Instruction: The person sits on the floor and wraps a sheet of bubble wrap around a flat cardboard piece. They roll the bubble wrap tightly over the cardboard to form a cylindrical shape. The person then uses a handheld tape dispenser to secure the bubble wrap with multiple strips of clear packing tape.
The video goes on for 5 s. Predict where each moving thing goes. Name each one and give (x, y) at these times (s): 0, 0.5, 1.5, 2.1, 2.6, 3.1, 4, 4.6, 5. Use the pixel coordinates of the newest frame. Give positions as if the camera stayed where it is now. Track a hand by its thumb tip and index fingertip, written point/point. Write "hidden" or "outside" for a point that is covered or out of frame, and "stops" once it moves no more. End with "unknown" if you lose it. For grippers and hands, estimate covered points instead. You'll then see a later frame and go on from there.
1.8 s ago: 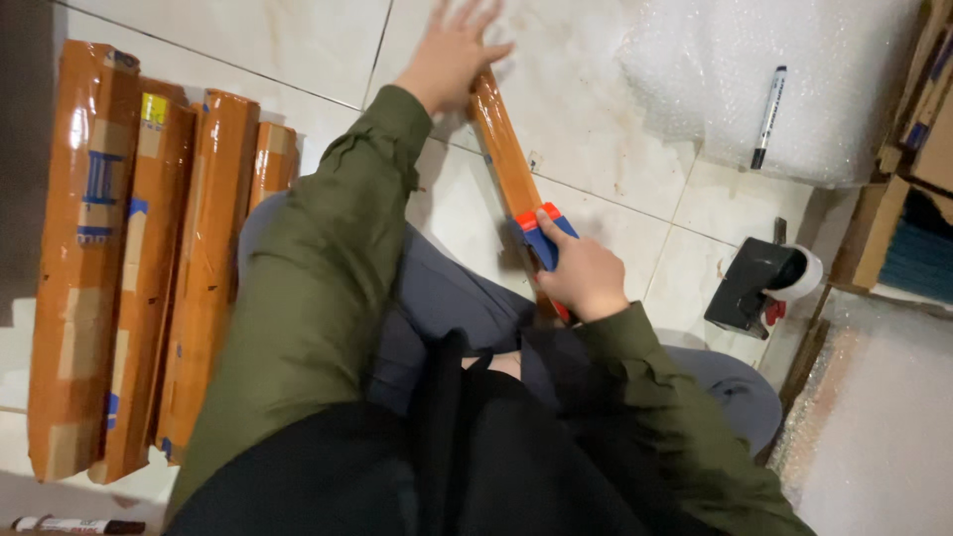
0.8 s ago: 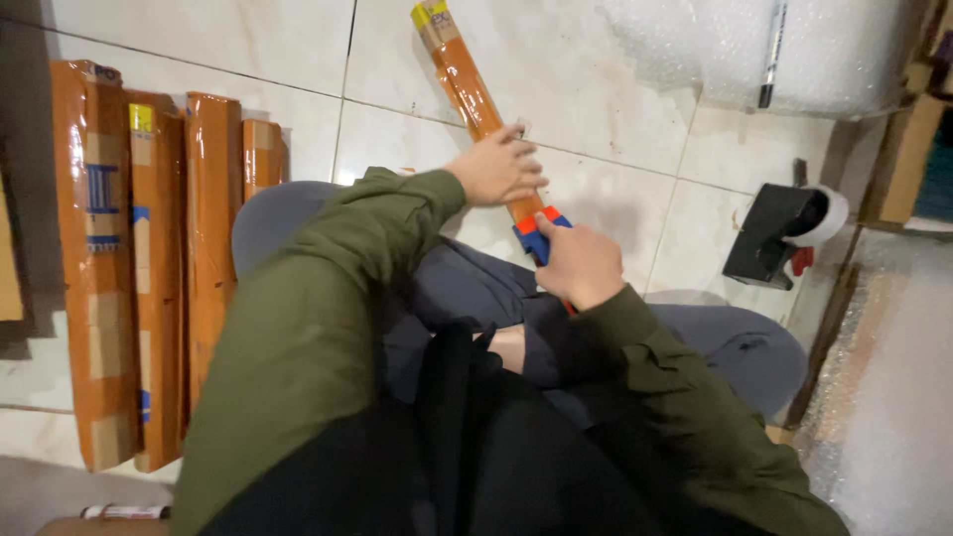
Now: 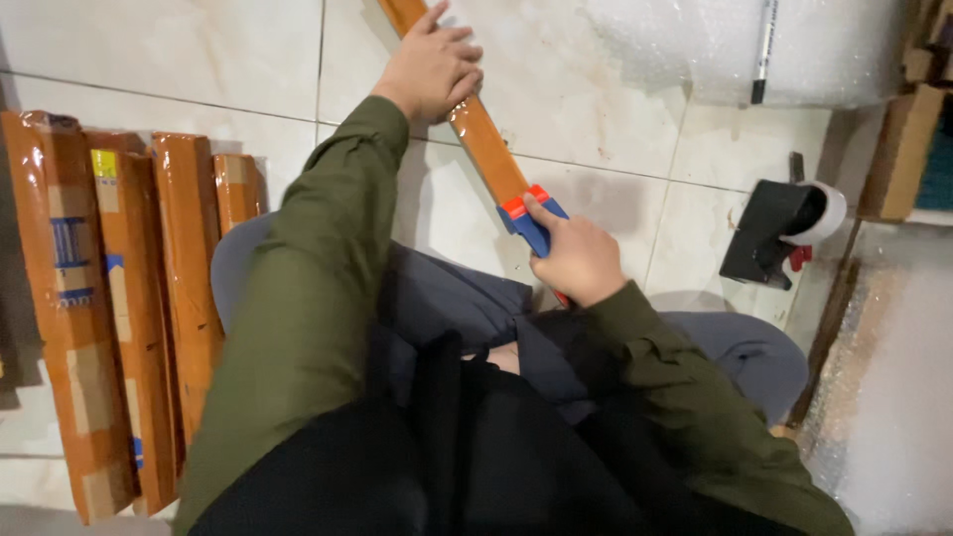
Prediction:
long brown tape-wrapped cardboard package: (465, 110) (450, 86) (723, 456) (691, 515) (430, 172) (436, 128) (440, 101) (442, 96) (447, 97)
blue and orange handheld tape dispenser: (535, 222) (544, 241) outside (710, 422) (516, 252) (521, 249) (517, 246) (515, 239) (520, 238)
left hand: (483, 83)/(478, 84) (514, 256)/(553, 182) (772, 530)/(852, 443) outside/(830, 444) (438, 6)/outside unknown
right hand: (541, 260)/(525, 200) (544, 272)/(535, 223) outside/(904, 443) (636, 438)/(737, 392) (499, 288)/(511, 218) (519, 284)/(512, 230) (509, 284)/(503, 223) (510, 277)/(507, 217) (512, 276)/(513, 214)

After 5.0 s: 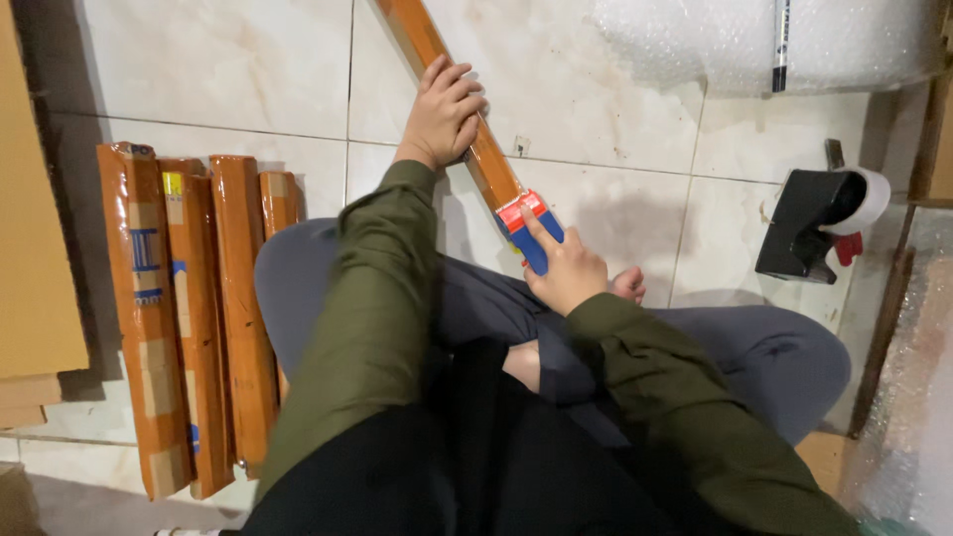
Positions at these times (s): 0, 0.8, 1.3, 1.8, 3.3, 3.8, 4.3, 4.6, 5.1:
long brown tape-wrapped cardboard package: (459, 104) (475, 127) (469, 128) (504, 162) (450, 77) (401, 68) (427, 99) (439, 103) (442, 87)
blue and orange handheld tape dispenser: (532, 232) (537, 222) (534, 234) (701, 280) (517, 203) (525, 218) (545, 234) (549, 232) (554, 220)
left hand: (478, 117)/(485, 103) (485, 199)/(511, 153) (486, 238)/(541, 186) (649, 261)/(653, 213) outside (376, 11)/outside (524, 176)/(537, 162) (535, 191)/(542, 179) (419, 14)/outside
right hand: (526, 269)/(524, 209) (529, 257)/(527, 198) (530, 267)/(523, 210) (687, 354)/(673, 230) (511, 236)/(511, 174) (527, 253)/(515, 195) (548, 269)/(538, 216) (551, 267)/(540, 211) (552, 257)/(545, 196)

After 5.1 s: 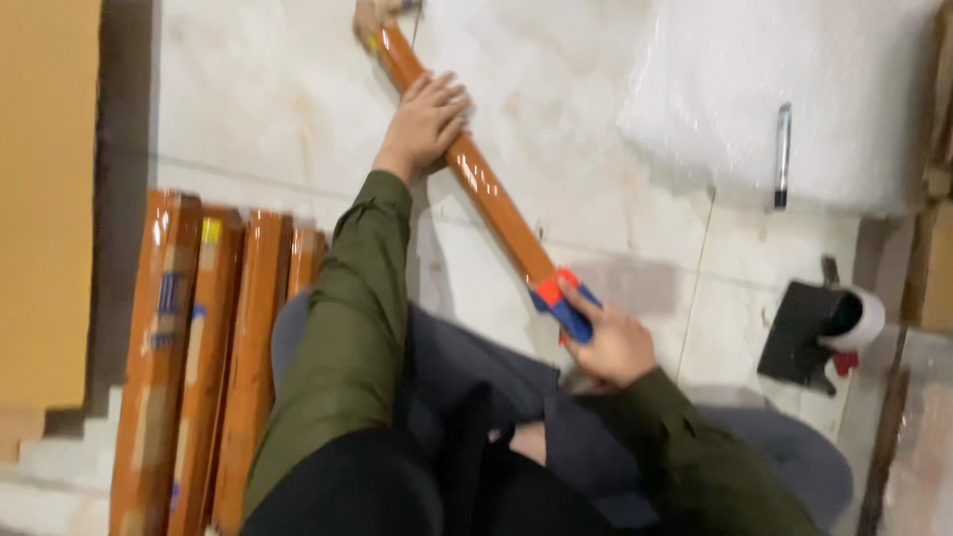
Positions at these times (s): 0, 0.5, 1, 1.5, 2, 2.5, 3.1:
long brown tape-wrapped cardboard package: (474, 173) (469, 180) (489, 167) (515, 220) (640, 476) (573, 342) (556, 296)
blue and orange handheld tape dispenser: (569, 305) (564, 308) (592, 316) (875, 518) (651, 444) (573, 358) (604, 355)
left hand: (463, 112)/(467, 95) (452, 128)/(458, 109) (550, 286)/(570, 260) outside/(800, 429) outside/(757, 342) (651, 299)/(722, 234) (614, 328)/(608, 274)
right hand: (564, 341)/(561, 282) (560, 337)/(561, 283) (590, 352)/(589, 283) outside/(843, 368) (607, 463)/(685, 419) (552, 382)/(579, 323) (600, 378)/(595, 319)

